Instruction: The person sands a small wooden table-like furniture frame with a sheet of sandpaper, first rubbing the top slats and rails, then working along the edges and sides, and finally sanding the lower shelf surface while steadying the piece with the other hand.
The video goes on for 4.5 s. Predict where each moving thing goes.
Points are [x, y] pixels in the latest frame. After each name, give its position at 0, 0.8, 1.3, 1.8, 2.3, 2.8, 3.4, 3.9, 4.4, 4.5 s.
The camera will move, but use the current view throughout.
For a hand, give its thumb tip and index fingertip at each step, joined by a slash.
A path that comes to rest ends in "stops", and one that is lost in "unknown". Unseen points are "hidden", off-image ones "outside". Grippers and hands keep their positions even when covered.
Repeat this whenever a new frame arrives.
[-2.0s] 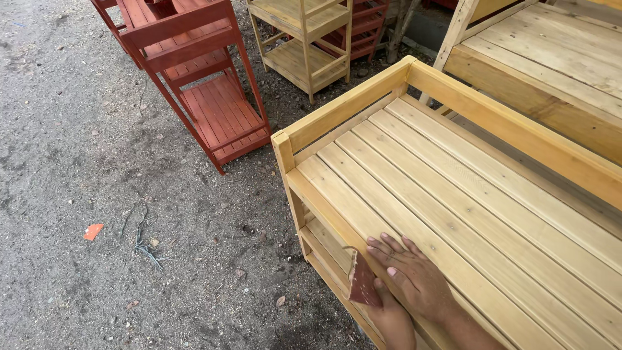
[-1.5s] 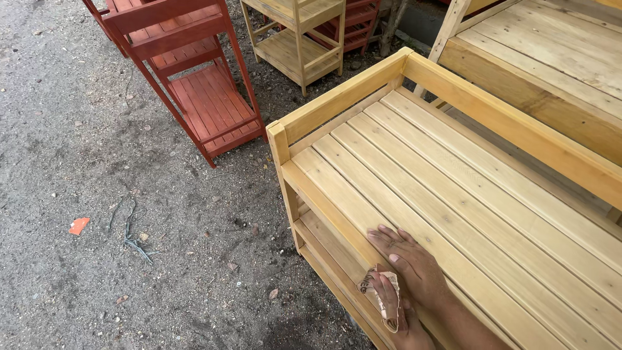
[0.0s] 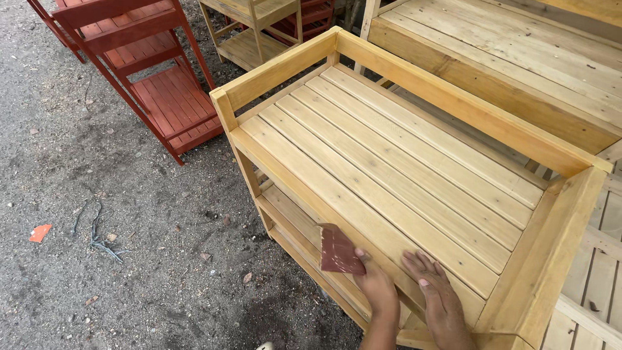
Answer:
sheet of red sandpaper with printed backing: [339, 251] [286, 207] [303, 230] [399, 318] [398, 330] [382, 326] [427, 340] [422, 309] [502, 322] [489, 338]
left hand: [358, 250]/[364, 248] [305, 206]/[318, 208] [328, 230]/[337, 228] [428, 318]/[413, 297] [413, 318]/[400, 301] [397, 310]/[375, 287] outside/[437, 323] [443, 334]/[438, 319] [480, 345]/[506, 306] outside/[505, 315]
right hand: [428, 281]/[405, 260] [436, 302]/[428, 278] [444, 301]/[464, 325] [451, 318]/[461, 329] [454, 324]/[460, 334] [459, 311]/[474, 331] [505, 290]/[500, 323] [529, 288]/[502, 311] [561, 314]/[532, 292] [553, 308]/[521, 287]

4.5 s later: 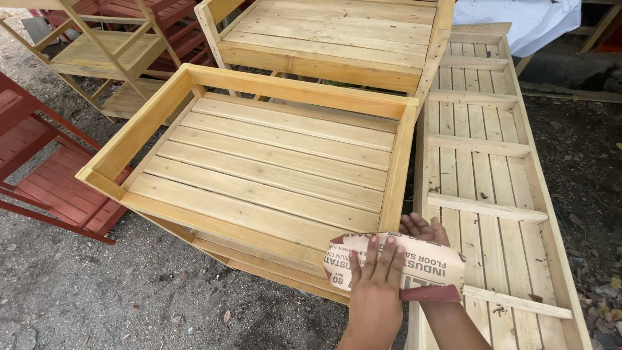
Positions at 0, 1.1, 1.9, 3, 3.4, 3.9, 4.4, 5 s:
sheet of red sandpaper with printed backing: [395, 265] [406, 259] [394, 283] [408, 266] [316, 275] [272, 318] [314, 285] [295, 219]
left hand: [395, 281]/[397, 242] [401, 282]/[408, 245] [393, 300]/[410, 270] [412, 279]/[424, 251] [322, 293]/[327, 263] [275, 333]/[287, 325] [309, 298]/[323, 289] [307, 238]/[310, 218]
right hand: [438, 218]/[415, 213] [421, 236]/[390, 229] [420, 215]/[389, 225] [427, 208]/[397, 214] [446, 212]/[419, 213] [408, 305]/[411, 295] [359, 297]/[363, 293] [356, 242]/[368, 226]

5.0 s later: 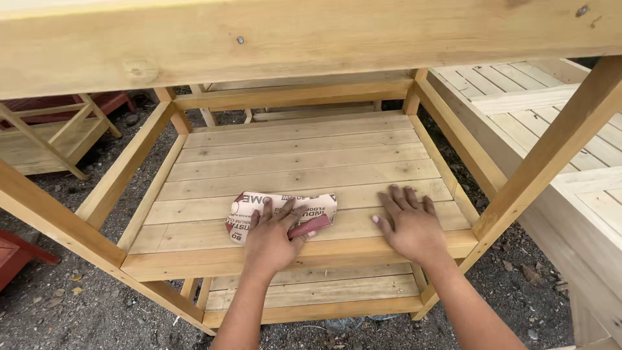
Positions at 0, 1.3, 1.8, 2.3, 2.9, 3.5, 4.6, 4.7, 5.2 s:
sheet of red sandpaper with printed backing: [282, 216] hidden hidden hidden hidden [209, 165] [333, 148] [223, 159] [344, 141]
left hand: [307, 237]/[304, 208] [401, 143]/[403, 130] [346, 130]/[343, 119] [340, 127]/[336, 116] [291, 120]/[286, 109] [270, 134]/[265, 124] [371, 152]/[374, 142] [273, 155]/[267, 145] [378, 155]/[377, 146]
right hand: [378, 218]/[384, 193] [394, 238]/[398, 208] [392, 240]/[395, 212] [388, 237]/[391, 208] [386, 236]/[387, 209] [387, 235]/[390, 209] [391, 235]/[393, 208] [392, 233]/[393, 208] [392, 229]/[394, 207]

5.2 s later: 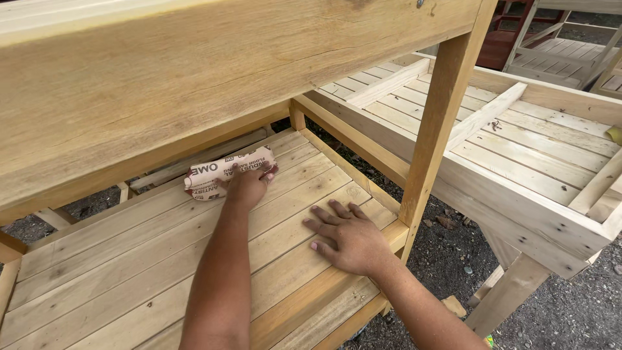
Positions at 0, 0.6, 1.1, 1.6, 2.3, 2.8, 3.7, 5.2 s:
sheet of red sandpaper with printed backing: [229, 173] [119, 243] [161, 228] [165, 227] [170, 228] [173, 223] [162, 234] [138, 219]
left hand: [270, 174]/[266, 165] [153, 248]/[137, 239] [206, 229]/[188, 213] [212, 237]/[203, 224] [221, 238]/[212, 222] [221, 236]/[219, 226] [225, 230]/[221, 220] [178, 216]/[176, 214]
right hand: [312, 245]/[306, 221] [312, 241]/[307, 218] [260, 274]/[263, 235] [261, 271]/[265, 236] [267, 269]/[267, 233] [272, 267]/[271, 232] [274, 269]/[272, 233] [274, 284]/[267, 243]

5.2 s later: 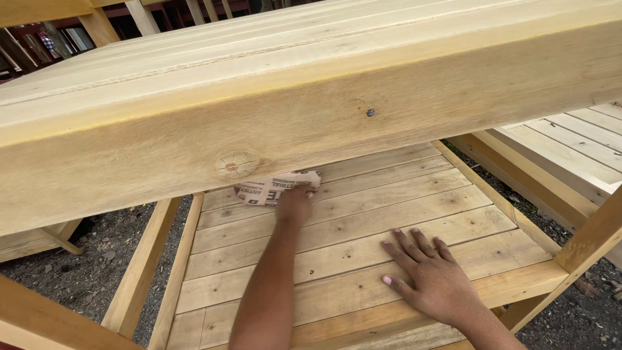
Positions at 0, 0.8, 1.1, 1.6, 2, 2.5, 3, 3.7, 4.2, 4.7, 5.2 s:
sheet of red sandpaper with printed backing: [277, 189] hidden hidden hidden [267, 185] [320, 182] [179, 232] [231, 209] [252, 199] [154, 245] [381, 160]
left hand: [306, 194]/[304, 192] [314, 180]/[310, 173] [280, 165]/[264, 149] [275, 158]/[267, 147] [299, 188]/[299, 183] [333, 201]/[332, 196] [236, 211]/[229, 205] [269, 192]/[263, 195] [296, 184]/[290, 190] [219, 213]/[220, 205] [408, 172]/[403, 169]
right hand: [387, 279]/[385, 240] [384, 281]/[384, 242] [385, 284]/[386, 243] [382, 282]/[382, 242] [381, 281]/[381, 240] [383, 275]/[380, 234] [381, 272]/[380, 235] [382, 274]/[380, 235] [382, 275]/[380, 236] [459, 249]/[455, 215] [454, 255]/[448, 223]

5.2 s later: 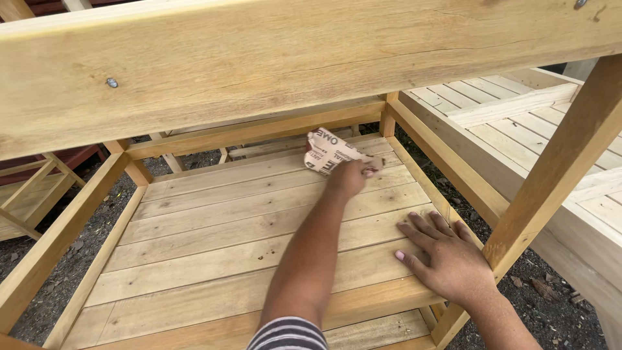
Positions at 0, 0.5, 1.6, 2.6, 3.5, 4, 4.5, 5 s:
sheet of red sandpaper with printed backing: [340, 156] [349, 150] [340, 151] [255, 168] [330, 166] [211, 203] [280, 184] [280, 223]
left hand: [366, 169]/[363, 165] [382, 164]/[381, 158] [369, 177]/[371, 169] [295, 182]/[302, 175] [366, 182]/[365, 175] [261, 210]/[264, 201] [315, 205]/[316, 196] [261, 232]/[262, 224]
right hand: [398, 254]/[399, 221] [396, 258]/[400, 225] [393, 264]/[397, 229] [394, 262]/[396, 230] [394, 254]/[397, 223] [392, 252]/[397, 221] [397, 240]/[432, 193] [322, 262]/[336, 186]

